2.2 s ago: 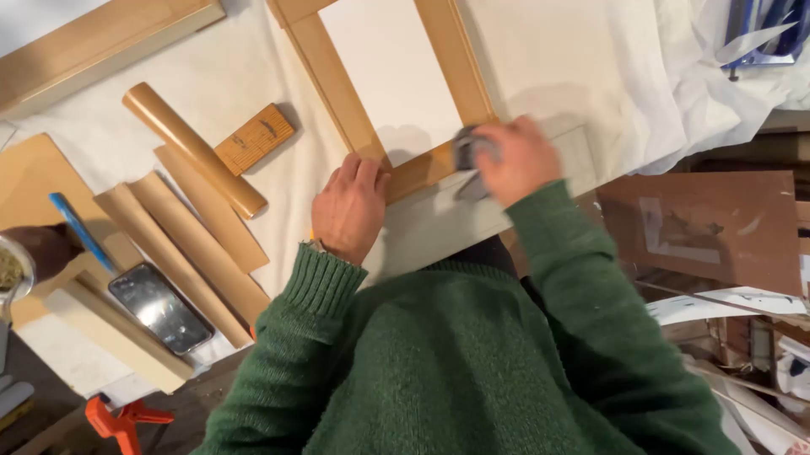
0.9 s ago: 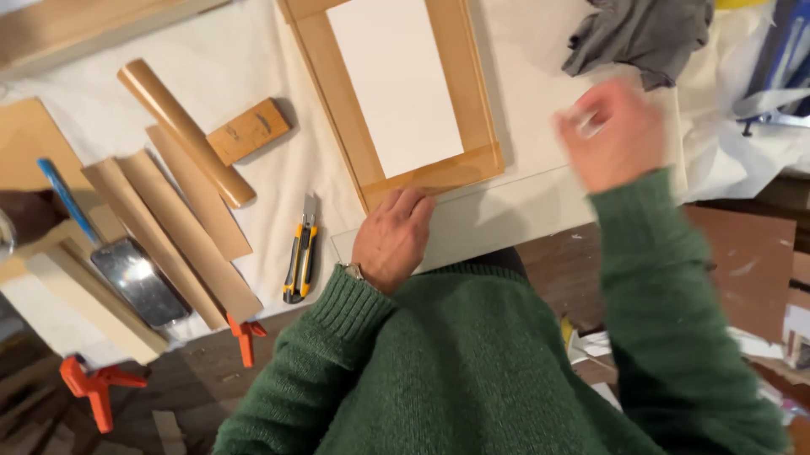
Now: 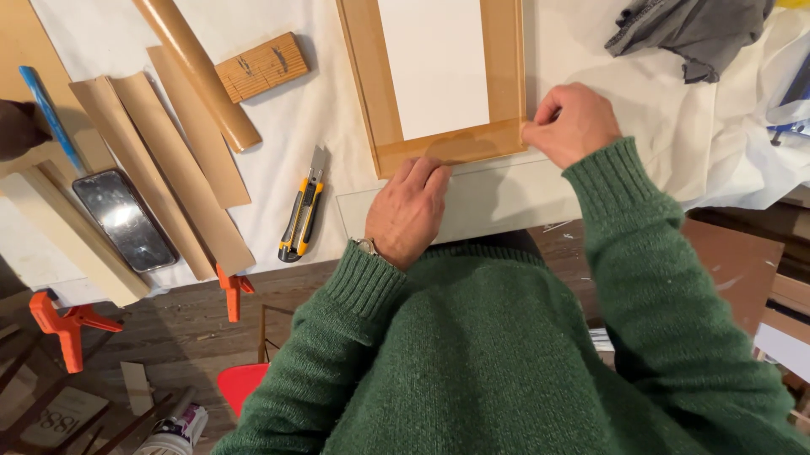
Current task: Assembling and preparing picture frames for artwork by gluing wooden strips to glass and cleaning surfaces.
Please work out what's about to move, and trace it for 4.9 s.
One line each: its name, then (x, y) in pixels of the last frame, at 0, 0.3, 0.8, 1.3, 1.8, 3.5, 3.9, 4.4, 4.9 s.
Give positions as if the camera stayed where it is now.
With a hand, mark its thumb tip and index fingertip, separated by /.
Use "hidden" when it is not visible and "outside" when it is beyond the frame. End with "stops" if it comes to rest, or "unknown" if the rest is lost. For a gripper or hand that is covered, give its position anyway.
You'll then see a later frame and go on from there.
wooden picture frame with fully taped back: (434, 53) (434, 53) (434, 53) (434, 53) (440, 71) outside outside outside outside
left hand: (439, 192)/(445, 172) (422, 191)/(426, 171) (327, 170)/(326, 159) (330, 110)/(321, 83) (315, 117)/(327, 80) outside outside outside outside
right hand: (528, 130)/(550, 131) (523, 158)/(534, 147) (386, 209)/(377, 190) (517, 77)/(513, 55) (599, 21)/outside unknown

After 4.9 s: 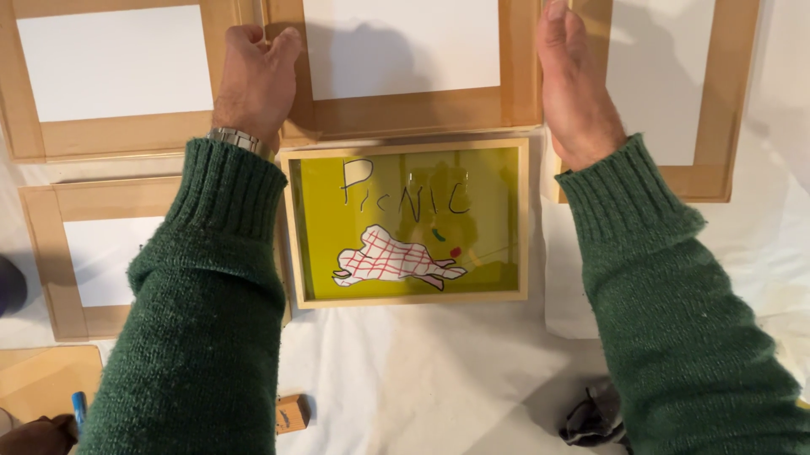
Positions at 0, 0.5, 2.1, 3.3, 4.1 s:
wooden picture frame with white backing and black tabs: outside outside (502, 349) (470, 438) (470, 438)
left hand: (292, 36)/(258, 32) (384, 65)/(341, 23) outside outside outside
right hand: (560, 16)/outside outside/(748, 50) (623, 327)/(598, 307) unknown

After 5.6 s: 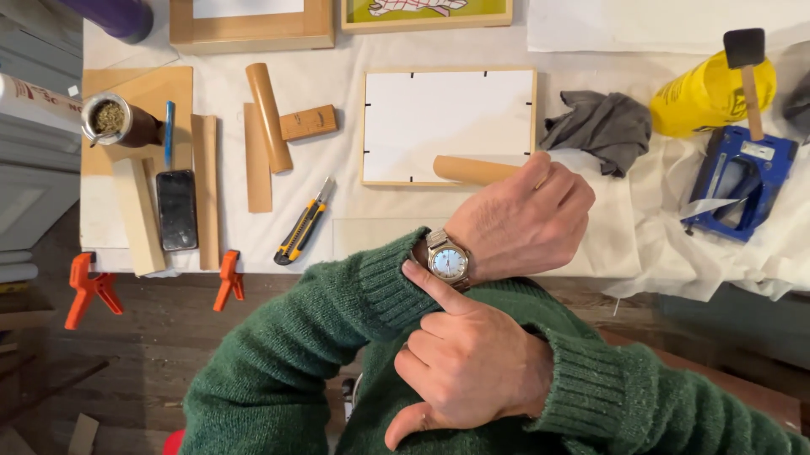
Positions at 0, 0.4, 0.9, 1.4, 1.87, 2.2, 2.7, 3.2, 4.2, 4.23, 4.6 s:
brown paper tape strip: (487, 171) (485, 209) (439, 226) stops
black foam brush with wooden handle: (748, 71) (748, 71) (748, 71) (748, 71) (735, 70) (805, 65) (712, 83) (618, 140) (461, 233) (485, 233) (449, 230)
left hand: (551, 218)/(542, 204) (430, 187)/(435, 180) (370, 226)/(360, 226) (355, 158)/(322, 139) (339, 178)/(307, 158) (364, 178)/(335, 151) (364, 186)/(351, 166) (351, 255)/(355, 253) (334, 266)/(336, 262) stops
right hand: (391, 447)/(429, 365) (510, 247)/(522, 172) (501, 220)/(508, 200) (508, 171)/(533, 135) (722, 119)/(769, 97) outside (742, 74)/(757, 63) unknown

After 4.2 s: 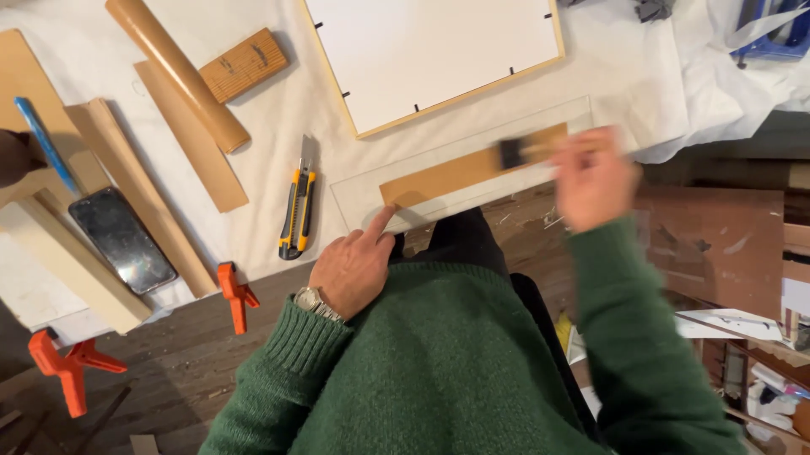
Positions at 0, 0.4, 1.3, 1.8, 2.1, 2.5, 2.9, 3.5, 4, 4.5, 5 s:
black foam brush with wooden handle: (529, 152) (486, 162) (415, 206) (366, 217) (363, 195) (381, 198) (464, 158) (362, 211) (376, 216) (769, 146) outside
left hand: (381, 257)/(380, 251) (378, 254)/(380, 248) (369, 281)/(371, 274) (365, 290)/(369, 285) (361, 289)/(364, 287) (359, 286)/(362, 281) (360, 284)/(362, 279) (359, 284)/(361, 283) (364, 286)/(368, 283) (382, 272)/(386, 265) (421, 251)/(428, 237)
right hand: (576, 139)/(578, 148) (544, 142)/(547, 151) (412, 231)/(422, 230) (386, 233)/(396, 228) (373, 225)/(368, 217) (406, 201)/(410, 197) (454, 187)/(454, 178) (378, 229)/(376, 219) (401, 233)/(402, 223) (729, 186)/(735, 194) outside

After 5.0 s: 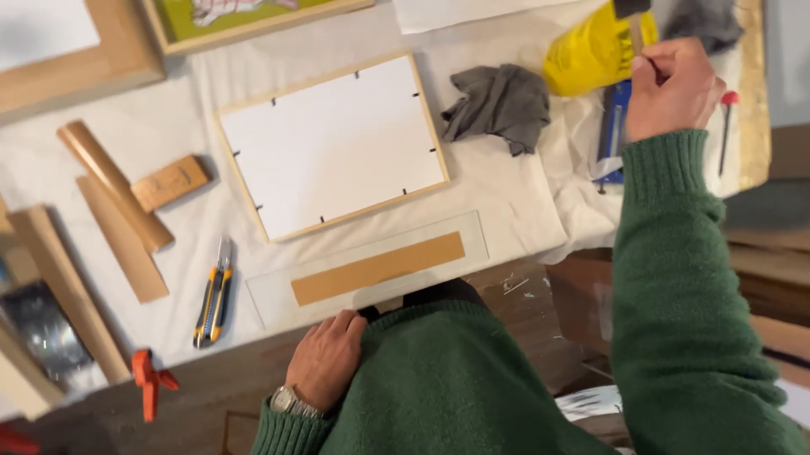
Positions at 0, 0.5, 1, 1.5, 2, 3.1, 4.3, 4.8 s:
brown paper tape strip: (377, 268) (377, 268) (377, 268) (377, 268) (377, 268) (390, 237) (369, 186) (367, 188)
black foam brush with wooden handle: (635, 25) hidden hidden hidden (650, 46) hidden hidden hidden
left hand: (352, 340)/(359, 326) (375, 328)/(371, 327) (368, 342)/(361, 339) (359, 337)/(355, 335) (360, 338)/(355, 328) (335, 298)/(318, 280) (286, 228)/(272, 236) (342, 241)/(299, 215)
right hand: (651, 63)/(661, 56) (487, 248)/(477, 249) (474, 243)/(476, 240) (458, 246)/(471, 243) (484, 248)/(481, 251) (453, 208)/(453, 205) (454, 153)/(457, 150) (455, 153)/(459, 149)

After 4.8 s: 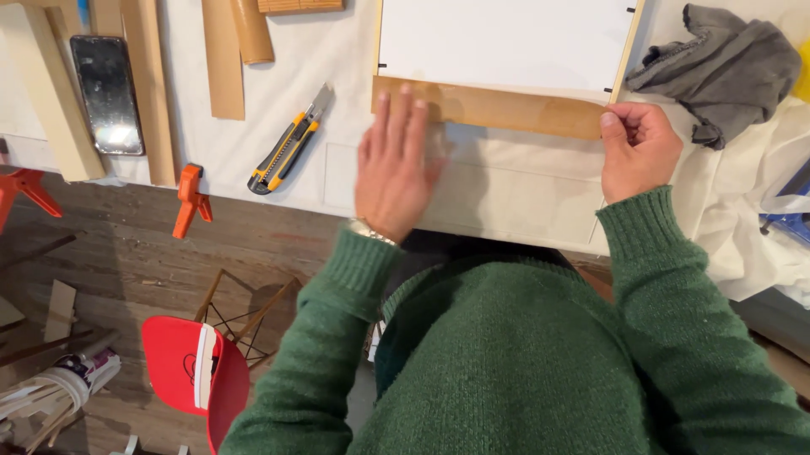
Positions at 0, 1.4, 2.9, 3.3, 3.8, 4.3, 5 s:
gray cloth rag: (721, 70) (721, 70) (721, 70) (721, 70) (721, 70) (723, 101) (618, 150)
left hand: (436, 152)/(412, 99) (466, 167)/(423, 103) (552, 186)/(531, 118) (571, 205)/(560, 135) (590, 251)/(584, 242) (473, 163)/(478, 105) (378, 52)/(364, 59)
right hand: (607, 115)/(613, 113) (615, 113)/(620, 111) (613, 119)/(617, 119) (629, 118)/(630, 114) (699, 107)/(747, 73) (744, 133)/(762, 117) (614, 150)/(631, 151)

